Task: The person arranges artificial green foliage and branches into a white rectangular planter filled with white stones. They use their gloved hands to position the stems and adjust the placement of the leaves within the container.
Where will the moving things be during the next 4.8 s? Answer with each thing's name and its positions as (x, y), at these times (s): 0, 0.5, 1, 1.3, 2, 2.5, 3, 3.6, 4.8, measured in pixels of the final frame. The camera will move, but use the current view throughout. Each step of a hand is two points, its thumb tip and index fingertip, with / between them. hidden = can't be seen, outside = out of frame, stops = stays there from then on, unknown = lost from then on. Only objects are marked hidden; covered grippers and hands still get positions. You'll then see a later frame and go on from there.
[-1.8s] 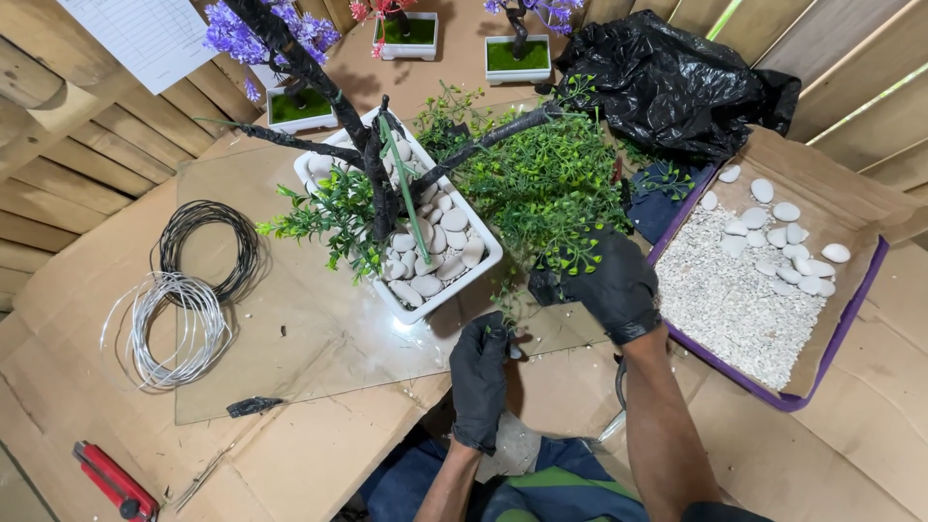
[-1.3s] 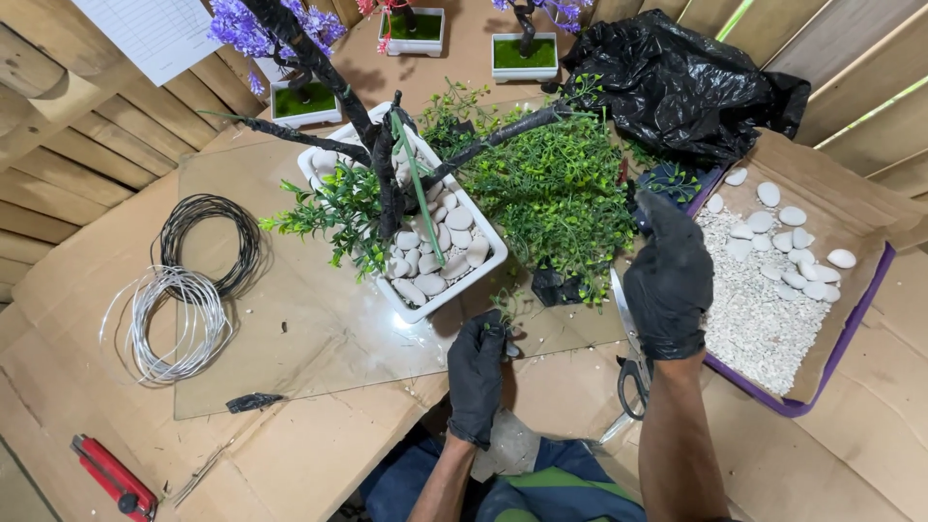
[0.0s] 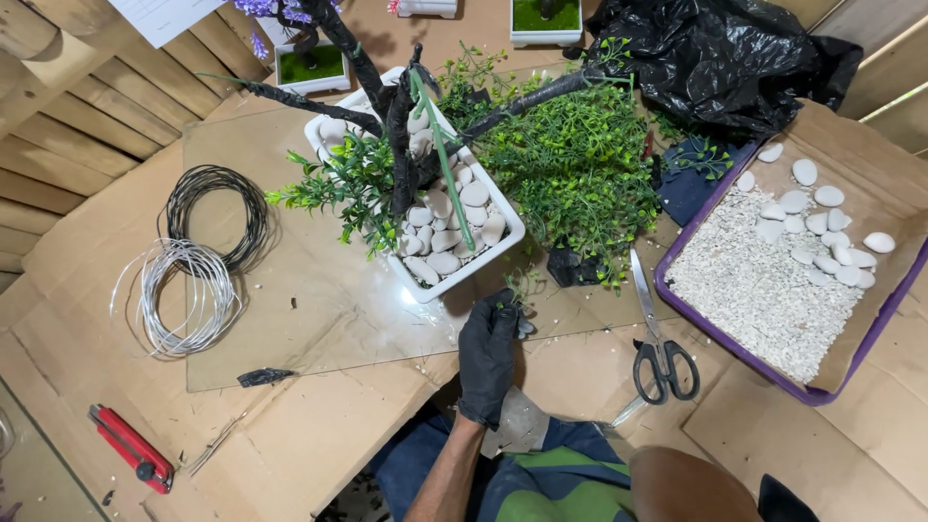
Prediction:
small green leafy sprig: (522, 287) (520, 284) (524, 288) (544, 287) (579, 276) (553, 273) (549, 278) (538, 254) (500, 137)
left hand: (505, 307)/(510, 294) (508, 306)/(514, 294) (502, 310)/(515, 306) (511, 325)/(529, 311) (523, 336)/(523, 312) (519, 318)/(523, 311) (502, 307)/(504, 296) (478, 292)/(491, 286) (403, 258)/(374, 222)

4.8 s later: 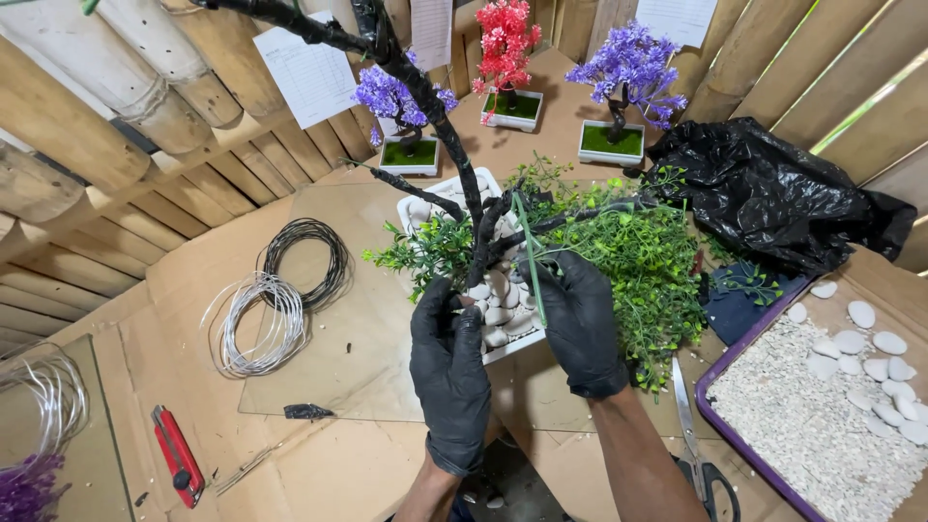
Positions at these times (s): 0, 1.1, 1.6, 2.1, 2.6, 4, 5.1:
small green leafy sprig: (563, 232) (535, 196) (529, 195) (526, 193) (518, 197) stops
left hand: (465, 317)/(446, 283) (470, 292)/(462, 262) (476, 289)/(463, 263) (475, 289)/(463, 260) (478, 289)/(464, 262) (482, 286)/(474, 267) (482, 284)/(475, 262)
right hand: (530, 268)/(523, 255) (510, 244)/(498, 230) (509, 249)/(503, 241) (515, 244)/(517, 254) (504, 249)/(500, 249) (496, 254)/(495, 243) (482, 250)/(485, 238)

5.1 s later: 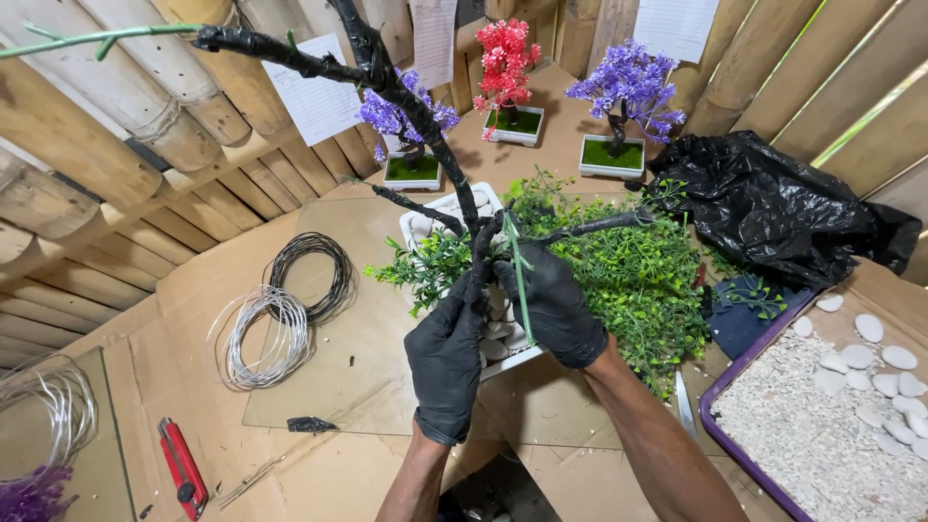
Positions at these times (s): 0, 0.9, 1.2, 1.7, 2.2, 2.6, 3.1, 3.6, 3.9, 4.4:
small green leafy sprig: (519, 212) (490, 202) (491, 215) (496, 216) (488, 200) (481, 202) stops
left hand: (479, 296)/(472, 275) (481, 285)/(460, 266) (480, 282)/(462, 264) (480, 280)/(462, 260) (474, 286)/(461, 269) (469, 319)/(453, 284) (420, 373)/(412, 353) (430, 383)/(424, 371) (432, 392)/(425, 375) (432, 394)/(425, 376)
right hand: (481, 262)/(483, 250) (478, 263)/(483, 257) (482, 263)/(485, 258) (487, 263)/(488, 256) (512, 262)/(511, 259) (653, 292)/(648, 277) (636, 350)/(660, 348) (614, 356)/(649, 340) (603, 350)/(639, 368) (617, 351)/(626, 355)

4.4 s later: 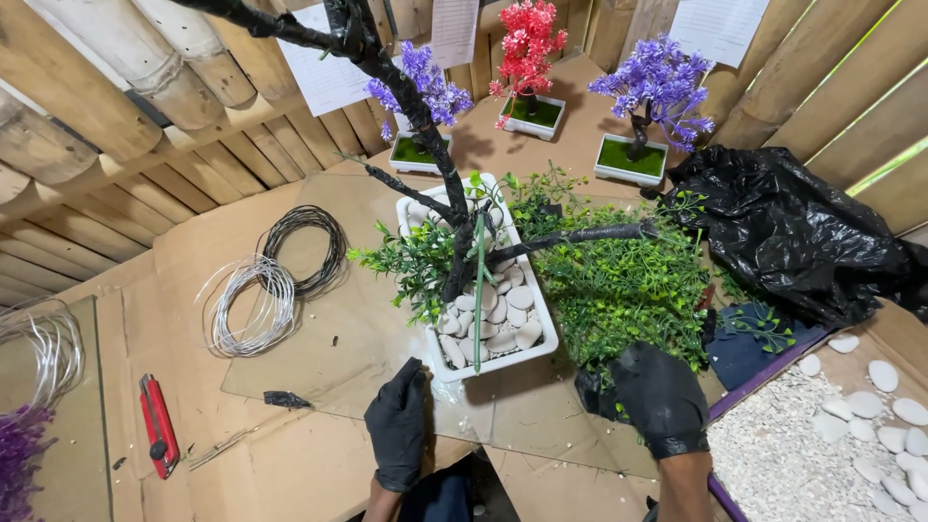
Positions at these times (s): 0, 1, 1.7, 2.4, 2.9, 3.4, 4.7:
green leafy sprig with bright tips: hidden (641, 352) (630, 365) (615, 352) (622, 358) (617, 350) (662, 345)
left hand: (417, 384)/(412, 365) (422, 401)/(418, 390) (609, 336)/(606, 326) (578, 348)/(580, 355) (594, 347)/(591, 342) (594, 344)/(585, 334) (637, 370)/(621, 331)
right hand: (612, 364)/(622, 369) (665, 331)/(670, 318) (645, 324)/(648, 315) (614, 337)/(624, 326) (630, 336)/(635, 327) (610, 339)/(624, 331) (679, 334)/(699, 321)

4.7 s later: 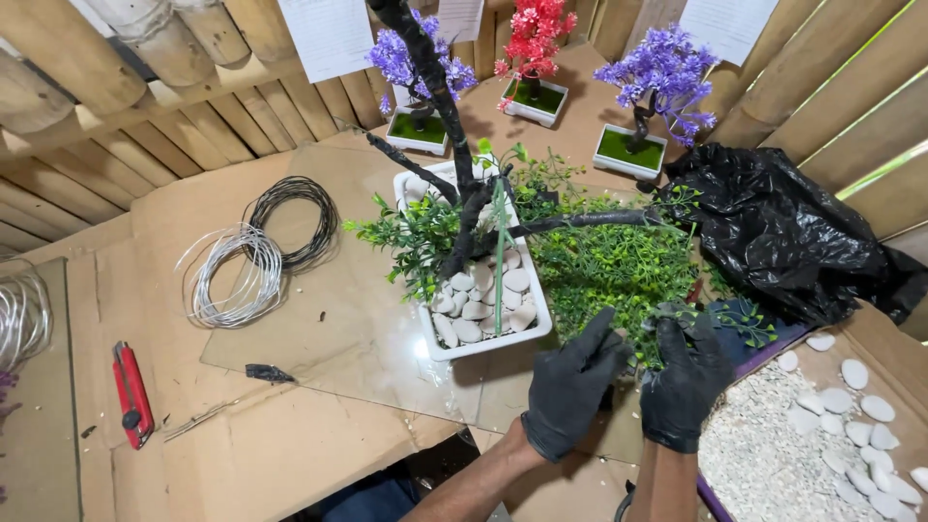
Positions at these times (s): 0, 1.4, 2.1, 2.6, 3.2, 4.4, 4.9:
green leafy sprig with bright tips: (650, 334) (619, 328) (618, 317) (625, 313) (628, 315) (648, 324) (642, 310)
left hand: (624, 358)/(612, 318) (595, 337)/(592, 314) (559, 311)/(556, 292) (548, 308)/(542, 287) (567, 317)/(564, 299) (578, 320)/(575, 301) (604, 328)/(598, 311)
right hand: (667, 325)/(687, 313) (620, 330)/(628, 319) (618, 334)/(651, 297) (669, 328)/(678, 320) (635, 325)/(663, 307) (677, 321)/(682, 321) (633, 330)/(638, 327)

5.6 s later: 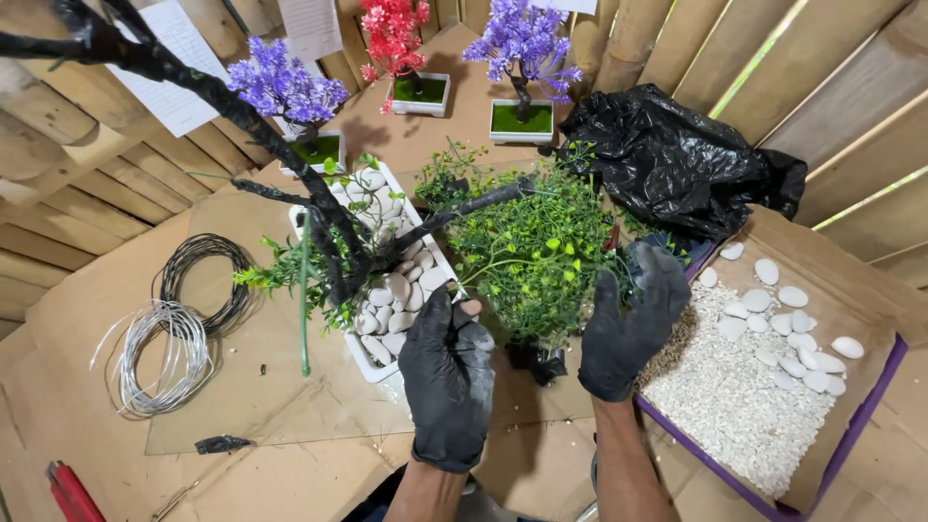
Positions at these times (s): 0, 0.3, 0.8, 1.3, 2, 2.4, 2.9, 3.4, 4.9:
green leafy sprig with bright tips: (539, 267) (555, 271) (549, 281) (491, 273) (474, 208) (453, 188) (422, 173) (410, 151) (361, 107)
left hand: (440, 299)/(444, 286) (465, 309)/(469, 309) (467, 330)/(476, 367) (405, 318)/(413, 377) (329, 314)/(344, 297) (285, 294)/(267, 254) (317, 232)/(291, 189) (342, 226)/(315, 181) (340, 219)/(314, 183)
right hand: (608, 265)/(644, 246) (556, 309)/(583, 281) (498, 333)/(513, 305) (437, 312)/(445, 282) (404, 252)/(449, 296) (393, 241)/(403, 253) (351, 201)/(371, 226) (342, 179)/(361, 223) (362, 188)/(361, 179)

